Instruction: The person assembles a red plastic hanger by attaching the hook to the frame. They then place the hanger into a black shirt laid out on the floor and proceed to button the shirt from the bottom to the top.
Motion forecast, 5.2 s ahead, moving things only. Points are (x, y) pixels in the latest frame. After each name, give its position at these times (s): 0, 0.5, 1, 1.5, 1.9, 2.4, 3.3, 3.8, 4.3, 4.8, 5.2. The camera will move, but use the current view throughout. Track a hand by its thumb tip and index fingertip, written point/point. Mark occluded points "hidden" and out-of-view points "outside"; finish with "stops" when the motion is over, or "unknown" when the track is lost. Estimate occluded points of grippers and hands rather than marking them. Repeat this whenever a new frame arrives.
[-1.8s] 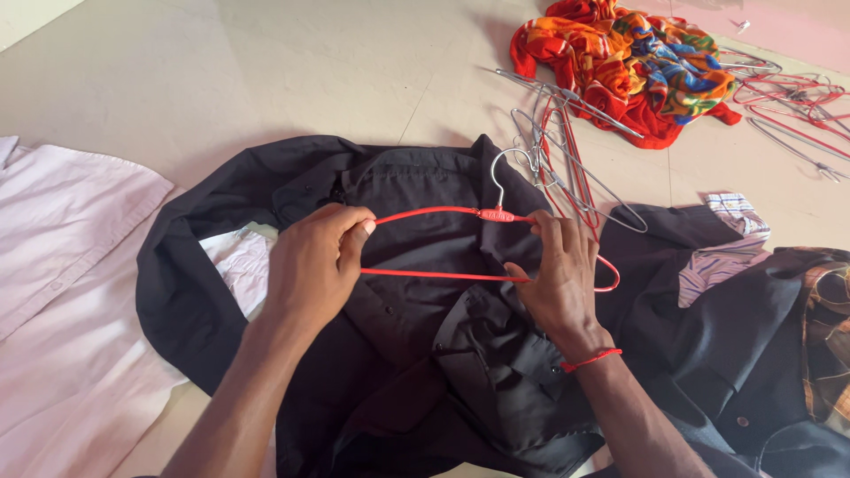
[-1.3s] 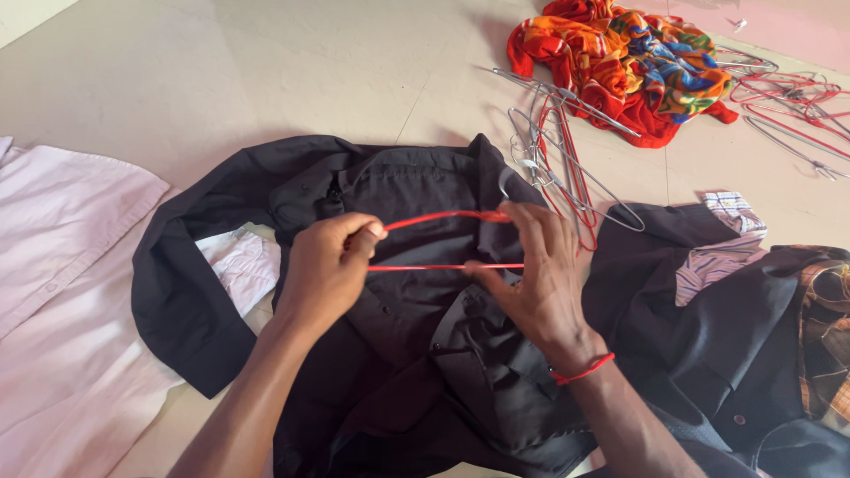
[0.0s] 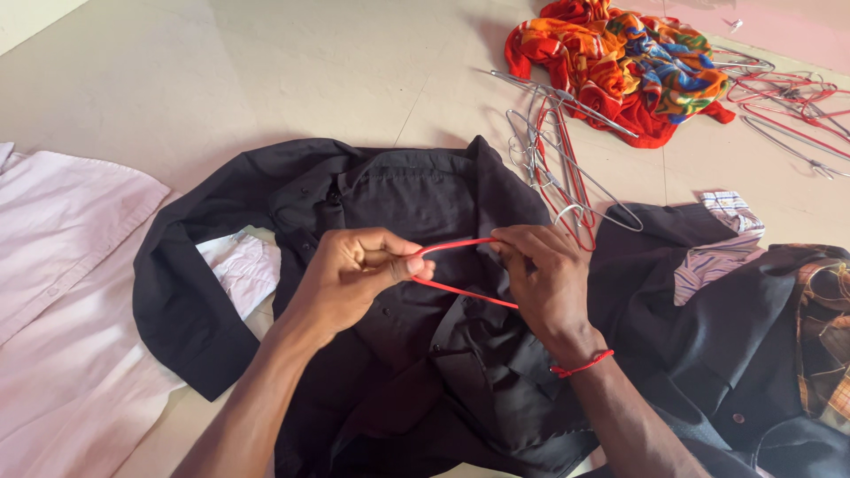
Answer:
red hanger with metal hook: (505, 266) (509, 260) (507, 257) (508, 265) (504, 259) (510, 260) (484, 269) (499, 264) stops
left hand: (418, 263)/(424, 255) (421, 256)/(416, 246) (421, 243)/(415, 237) (442, 266)/(465, 268) (428, 253)/(422, 240) (435, 251)/(440, 238) (382, 239)/(372, 238) (408, 247)/(408, 248) (408, 248)/(406, 239) (396, 244)/(399, 245) (403, 265)/(404, 264)
right hand: (500, 244)/(498, 231) (502, 236)/(504, 226) (505, 236)/(511, 222) (496, 239)/(501, 223) (503, 234)/(509, 220) (510, 229)/(514, 215) (477, 255)/(483, 242) (494, 244)/(500, 232) stops

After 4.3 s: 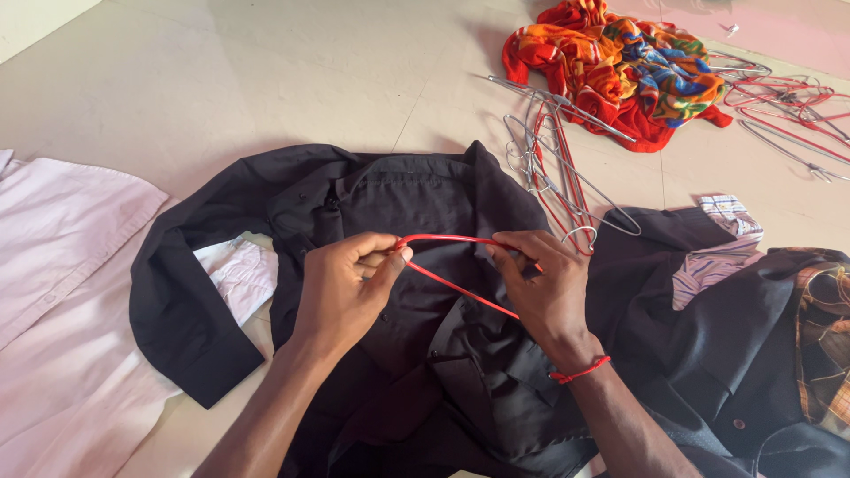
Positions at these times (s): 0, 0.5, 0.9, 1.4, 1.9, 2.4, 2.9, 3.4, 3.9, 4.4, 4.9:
red hanger with metal hook: (497, 268) (496, 270) (492, 270) (484, 257) (493, 243) (483, 258) (446, 270) (443, 288) (446, 281) (477, 262) (488, 253)
left hand: (406, 252)/(404, 243) (394, 248)/(397, 248) (401, 269)/(402, 268) (370, 233)/(379, 241) (346, 221)/(364, 226) (339, 222)/(359, 224) (413, 268)/(421, 241) (435, 280)/(431, 276) (432, 272)/(427, 269) (367, 243)/(365, 234) (342, 230)/(336, 223)
right hand: (491, 249)/(496, 234) (492, 251)/(497, 238) (491, 251)/(497, 237) (505, 246)/(508, 233) (490, 268)/(560, 208) (482, 274)/(525, 223) (473, 261)/(475, 255) (449, 283)/(454, 264) (457, 275)/(458, 261) (492, 248)/(495, 238) (517, 231)/(520, 229)

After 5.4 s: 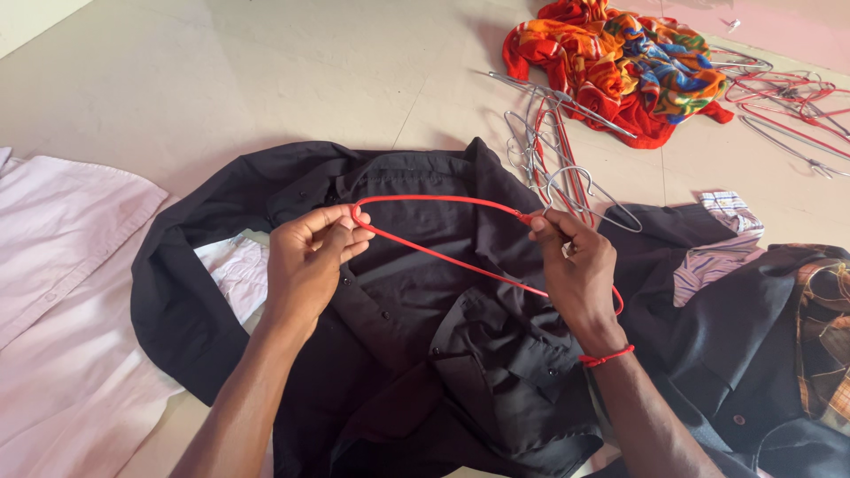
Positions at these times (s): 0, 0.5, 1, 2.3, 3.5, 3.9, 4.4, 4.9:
red hanger with metal hook: (497, 242) (493, 245) (490, 242) (467, 249) (417, 201) (418, 207) (399, 261) (418, 266)
left hand: (348, 219)/(363, 211) (353, 225)/(361, 222) (357, 230)/(368, 224) (359, 229)/(373, 233) (368, 227)/(374, 232) (266, 196)/(254, 187) (418, 308)/(387, 216) (395, 299)/(393, 236)
right hand: (535, 219)/(532, 217) (526, 225)/(524, 221) (525, 222)/(523, 218) (504, 233)/(506, 224) (511, 256)/(545, 240) (516, 257)/(550, 245) (501, 278)/(526, 256) (471, 294)/(494, 240)

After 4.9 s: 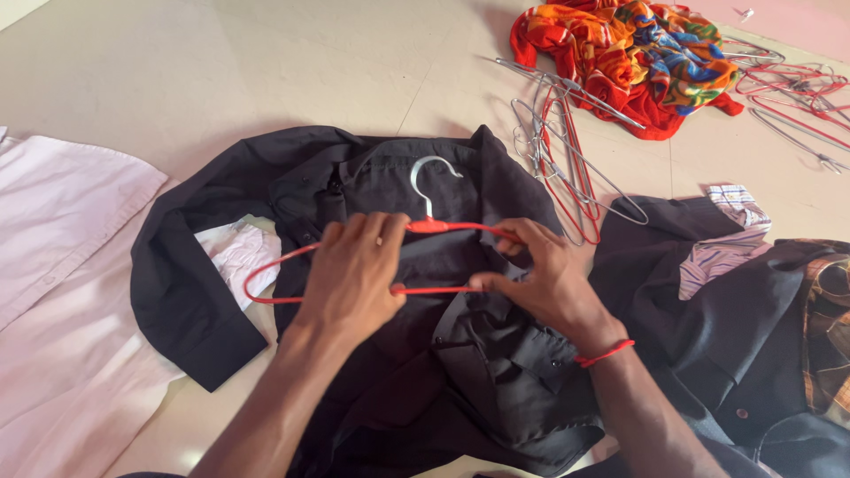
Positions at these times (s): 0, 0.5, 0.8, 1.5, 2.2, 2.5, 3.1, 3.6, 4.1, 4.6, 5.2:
red hanger with metal hook: (420, 255) (453, 278) (459, 278) (448, 267) (446, 265) (445, 266) (444, 276) (395, 241) (384, 222) (397, 201) (398, 203)
left hand: (396, 289)/(395, 224) (429, 315)/(429, 237) (451, 274)/(436, 232) (430, 257)/(431, 248) (437, 254)/(435, 242) (447, 262)/(447, 241) (436, 262)/(433, 242) (373, 214)/(370, 198) (348, 192)/(338, 188) (314, 184)/(308, 177) (319, 188)/(313, 182)
right hand: (473, 284)/(497, 230) (487, 251)/(486, 237) (495, 248)/(489, 236) (480, 255)/(481, 242) (472, 260)/(478, 244) (473, 260)/(478, 246) (475, 256)/(478, 244) (519, 222)/(526, 210) (567, 205)/(547, 199) (593, 198)/(572, 198) (594, 193)/(583, 194)

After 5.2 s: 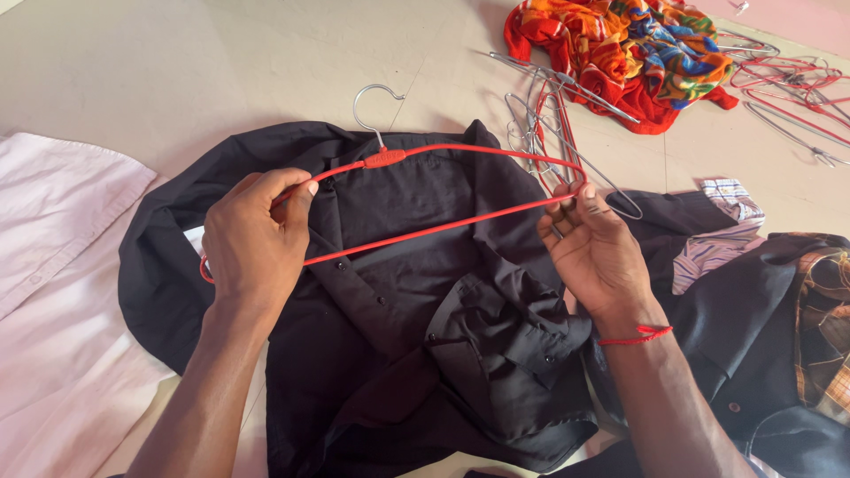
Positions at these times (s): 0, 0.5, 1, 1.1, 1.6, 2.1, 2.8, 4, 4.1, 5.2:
red hanger with metal hook: (392, 199) (396, 208) (392, 199) (403, 198) (420, 199) (413, 197) (418, 215) (379, 178) (384, 177) (404, 172)
black button-up shirt: (401, 305) (401, 305) (401, 305) (401, 305) (401, 305) (401, 305) (401, 305) (422, 274) (425, 272) (416, 243)
left hand: (312, 185)/(306, 179) (318, 200)/(313, 193) (311, 180)/(307, 167) (312, 184)/(296, 171) (249, 225)/(264, 220) (245, 234)/(251, 231) (304, 277)/(246, 211) (312, 233)/(294, 176) (319, 228)/(301, 175) (344, 218)/(332, 179)
right hand: (589, 188)/(578, 190) (605, 191)/(593, 197) (566, 199)/(552, 206) (578, 195)/(562, 202) (591, 201)/(577, 204) (589, 205)/(577, 201) (565, 245)/(554, 241) (513, 226)/(519, 231) (515, 223)/(525, 228) (555, 146)/(565, 153)

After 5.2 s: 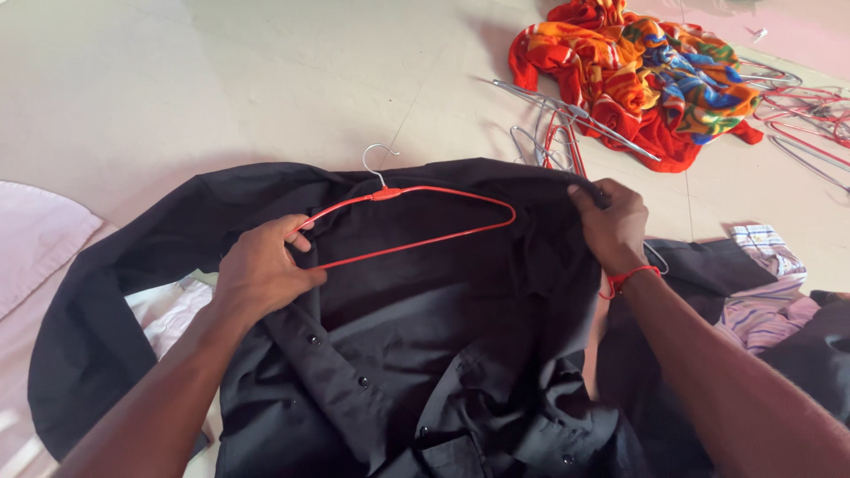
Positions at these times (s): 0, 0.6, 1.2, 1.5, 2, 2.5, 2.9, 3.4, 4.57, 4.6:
red hanger with metal hook: (394, 222) (379, 232) (391, 224) (426, 219) (424, 207) (409, 208) (408, 201) (401, 202) (426, 173) (430, 185)
black button-up shirt: (405, 323) (401, 320) (392, 315) (399, 306) (398, 300) (380, 301) (373, 297) (371, 293) (377, 355) (374, 356)
left hand: (321, 279)/(309, 229) (310, 288)/(293, 235) (329, 280)/(314, 231) (375, 269)/(358, 222) (379, 248)/(360, 187) (317, 222)/(302, 205) (368, 200)/(354, 217) (302, 162)/(295, 176) (402, 117)/(412, 139) (420, 98)/(428, 128)
right hand: (573, 189)/(584, 196) (511, 256)/(536, 235) (530, 196)/(542, 188) (489, 220)/(496, 224) (460, 263)/(480, 255) (418, 251)/(427, 246) (402, 231)/(402, 229) (396, 228)/(404, 221) (437, 204)/(443, 197) (440, 190)/(442, 191)

